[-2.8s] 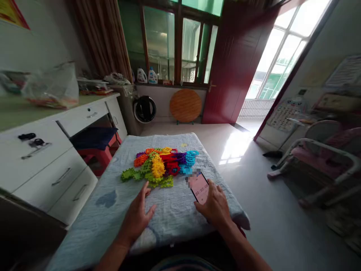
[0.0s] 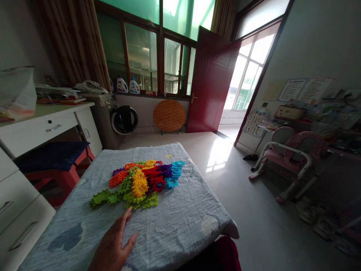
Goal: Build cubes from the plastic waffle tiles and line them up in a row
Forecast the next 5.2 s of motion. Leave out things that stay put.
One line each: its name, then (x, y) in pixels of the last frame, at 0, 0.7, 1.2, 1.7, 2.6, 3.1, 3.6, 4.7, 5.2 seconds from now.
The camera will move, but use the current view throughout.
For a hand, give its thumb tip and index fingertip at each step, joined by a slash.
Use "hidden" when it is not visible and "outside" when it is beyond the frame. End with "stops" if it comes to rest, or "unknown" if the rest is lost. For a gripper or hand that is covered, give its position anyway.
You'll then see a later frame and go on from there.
pile of colorful plastic waffle tiles: (142, 183) (142, 183) (144, 181) (145, 182) (140, 184) (140, 187) (140, 191) (147, 190) (147, 195)
left hand: (133, 230)/(131, 210) (131, 229)/(133, 211) (138, 197)/(120, 180) (144, 207)/(135, 183) (134, 197)/(127, 179) (117, 187)/(115, 183) (124, 194)/(107, 185) (125, 185)/(113, 181) (151, 187)/(146, 167)

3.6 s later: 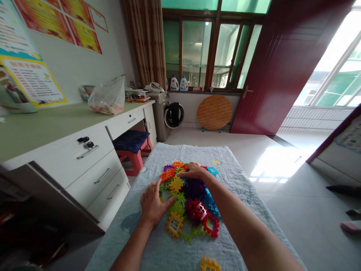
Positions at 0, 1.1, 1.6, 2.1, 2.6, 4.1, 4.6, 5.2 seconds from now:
pile of colorful plastic waffle tiles: (187, 198) (194, 200) (196, 209) (195, 204) (195, 204) (188, 204) (188, 207) (189, 209)
left hand: (173, 195)/(161, 180) (174, 186)/(165, 177) (201, 200)/(195, 174) (189, 165)/(183, 160) (198, 189)/(195, 170) (188, 199)/(180, 175) (208, 216)/(206, 179) (183, 185)/(179, 169)
right hand: (179, 176)/(183, 167) (217, 184)/(223, 175) (206, 195)/(208, 177) (220, 182)/(222, 175) (213, 189)/(216, 174) (213, 187)/(216, 176) (208, 193)/(210, 174) (196, 177)/(194, 165)

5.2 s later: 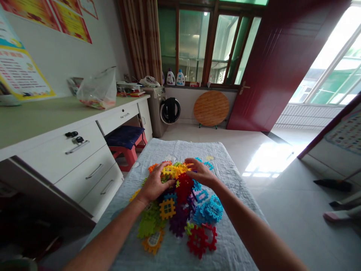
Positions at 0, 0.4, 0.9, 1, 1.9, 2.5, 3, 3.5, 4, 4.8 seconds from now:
pile of colorful plastic waffle tiles: (179, 202) (178, 202) (178, 206) (177, 208) (181, 204) (182, 210) (183, 205) (183, 210) (185, 210) (182, 210)
left hand: (174, 180)/(171, 164) (164, 172)/(159, 165) (179, 177)/(175, 164) (183, 176)/(181, 163) (161, 236)/(164, 192) (166, 184)/(162, 175) (172, 232)/(166, 184) (179, 196)/(174, 173) (168, 178)/(166, 170) (182, 164)/(182, 160)
right hand: (188, 172)/(186, 161) (190, 165)/(196, 158) (186, 177)/(185, 163) (187, 178)/(185, 164) (197, 198)/(201, 170) (175, 176)/(176, 164) (177, 168)/(183, 158) (178, 177)/(176, 168) (210, 179)/(211, 171) (207, 185)/(207, 175)

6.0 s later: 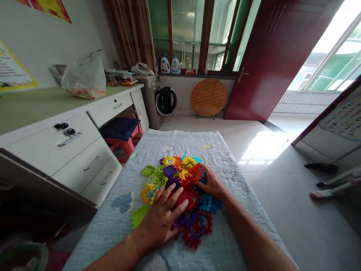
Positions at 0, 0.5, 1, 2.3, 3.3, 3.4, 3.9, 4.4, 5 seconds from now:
solid red waffle tile: (187, 200) (187, 200) (187, 200) (182, 203) (187, 179) (188, 177) (194, 176) (194, 179) (175, 190)
left hand: (177, 223)/(189, 201) (151, 183)/(156, 171) (135, 170)/(126, 166) (138, 172)/(135, 165) (187, 186)/(187, 174) (183, 184)/(183, 173) (172, 178)/(176, 170) (158, 172)/(155, 167) (159, 173)/(157, 169)
right hand: (196, 182)/(198, 164) (197, 178)/(194, 167) (196, 178)/(192, 171) (185, 219)/(178, 195) (194, 181)/(192, 173) (198, 177)/(193, 171) (197, 185)/(192, 172) (201, 182)/(194, 178) (177, 194)/(180, 187)

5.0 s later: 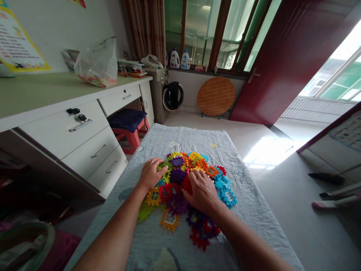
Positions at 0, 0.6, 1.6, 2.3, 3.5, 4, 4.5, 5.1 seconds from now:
solid red waffle tile: (188, 184) (188, 185) (194, 179) (227, 163) (226, 162) (230, 152) stops
right hand: (185, 189)/(188, 183) (188, 193)/(185, 175) (196, 186)/(191, 174) (224, 167)/(227, 159) (224, 167)/(223, 157) (231, 158)/(226, 145) (229, 157)/(227, 150) (229, 157)/(225, 150)

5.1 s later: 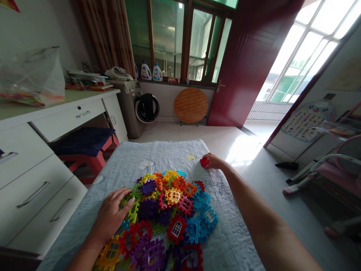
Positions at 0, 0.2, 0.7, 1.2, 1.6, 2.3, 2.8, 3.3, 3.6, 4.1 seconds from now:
right hand: (207, 168)/(203, 160) (208, 168)/(203, 161) (207, 167)/(202, 161) (202, 167)/(199, 154) (173, 179)/(171, 172) (181, 178)/(181, 170) (184, 180)/(182, 177) (180, 176)/(177, 174) (176, 178)/(175, 183) (173, 178)/(165, 173)

